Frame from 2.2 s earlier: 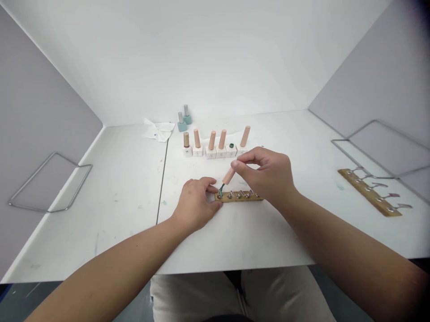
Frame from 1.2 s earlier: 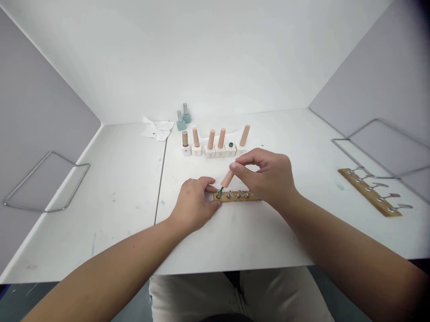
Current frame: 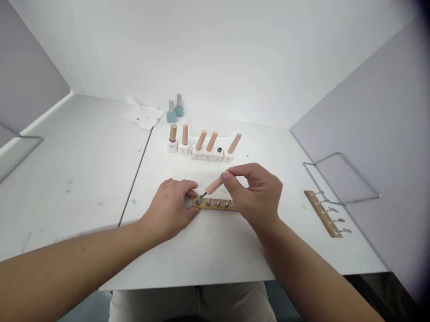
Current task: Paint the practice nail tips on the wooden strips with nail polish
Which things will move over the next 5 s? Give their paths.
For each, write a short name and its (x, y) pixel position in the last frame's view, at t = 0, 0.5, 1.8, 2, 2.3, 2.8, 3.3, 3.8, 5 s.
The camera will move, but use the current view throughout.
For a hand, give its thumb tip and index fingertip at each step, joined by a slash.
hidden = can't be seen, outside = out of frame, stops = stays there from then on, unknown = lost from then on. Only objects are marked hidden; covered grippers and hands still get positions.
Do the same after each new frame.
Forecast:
nail polish brush with peach cap: (214, 186) (214, 187) (210, 193) (210, 195) (211, 199) (211, 192) (212, 183) (210, 195) (213, 197)
right hand: (227, 174)/(230, 176) (226, 182)/(230, 176) (222, 190)/(224, 184) (222, 192)/(224, 186) (224, 194)/(226, 187) (222, 182)/(225, 178) (223, 174)/(226, 174) (222, 189)/(223, 184) (226, 192)/(228, 187)

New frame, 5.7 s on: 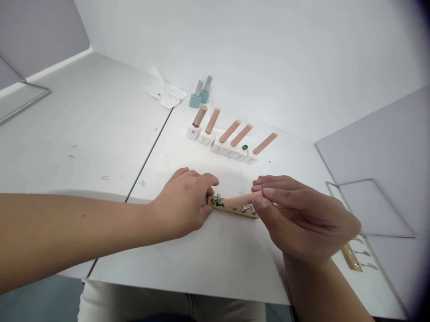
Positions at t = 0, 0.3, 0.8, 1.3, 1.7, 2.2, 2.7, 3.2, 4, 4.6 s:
nail polish brush with peach cap: (239, 201) (240, 203) (237, 188) (238, 181) (236, 190) (239, 195) (241, 184) (240, 198) (241, 197) (240, 189)
right hand: (252, 200)/(266, 196) (253, 197)/(267, 190) (251, 183)/(260, 176) (253, 180)/(262, 174) (253, 189)/(265, 182) (257, 188)/(265, 183) (258, 180)/(267, 175) (257, 190)/(269, 186) (258, 188)/(269, 185) (257, 186)/(268, 177)

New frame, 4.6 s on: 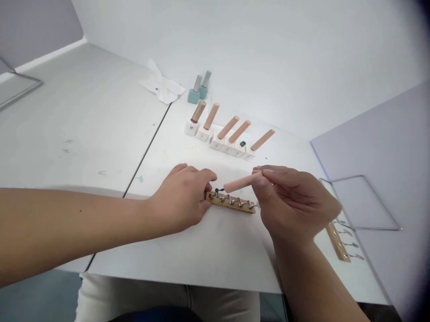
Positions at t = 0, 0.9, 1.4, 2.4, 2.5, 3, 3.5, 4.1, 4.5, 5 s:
nail polish brush with peach cap: (237, 184) (237, 184) (257, 190) (263, 135) (262, 136) (259, 135) (251, 135) (247, 138) (247, 138) (249, 152)
right hand: (254, 181)/(265, 173) (255, 180)/(264, 173) (275, 182)/(291, 177) (281, 127)/(281, 130) (280, 127)/(281, 131) (276, 128)/(271, 133) (265, 126)/(262, 133) (259, 128)/(257, 136) (259, 129)/(257, 136) unknown

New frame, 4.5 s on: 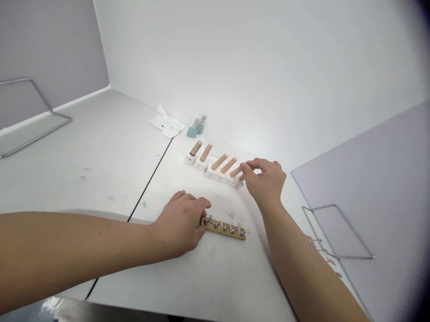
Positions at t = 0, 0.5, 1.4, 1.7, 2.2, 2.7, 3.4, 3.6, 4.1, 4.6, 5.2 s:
nail polish brush with peach cap: (236, 171) (238, 183) (242, 210) (236, 212) (235, 210) (233, 207) (239, 213) (238, 216) (237, 224) (240, 224) (237, 206)

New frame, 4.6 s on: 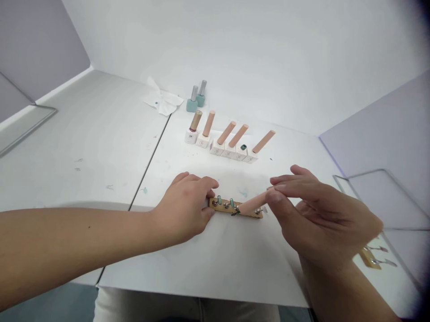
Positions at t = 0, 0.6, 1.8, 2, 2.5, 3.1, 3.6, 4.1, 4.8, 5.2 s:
nail polish brush with peach cap: (253, 203) (249, 183) (259, 192) (261, 185) (263, 194) (262, 198) (258, 187) (261, 184) (268, 197) (269, 203)
right hand: (268, 195)/(276, 195) (265, 171)/(267, 174) (276, 175)/(278, 190) (275, 172)/(276, 186) (278, 179)/(285, 194) (278, 180)/(282, 194) (269, 173)/(267, 186) (275, 171)/(271, 185) (282, 183)/(284, 197) (283, 184)/(286, 198)

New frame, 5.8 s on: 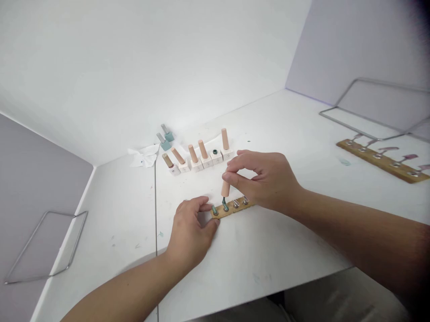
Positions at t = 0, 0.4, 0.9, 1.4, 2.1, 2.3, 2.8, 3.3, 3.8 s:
nail polish brush with peach cap: (226, 187) (227, 190) (232, 197) (228, 190) (227, 191) (229, 193) (228, 190) (227, 189) (232, 198)

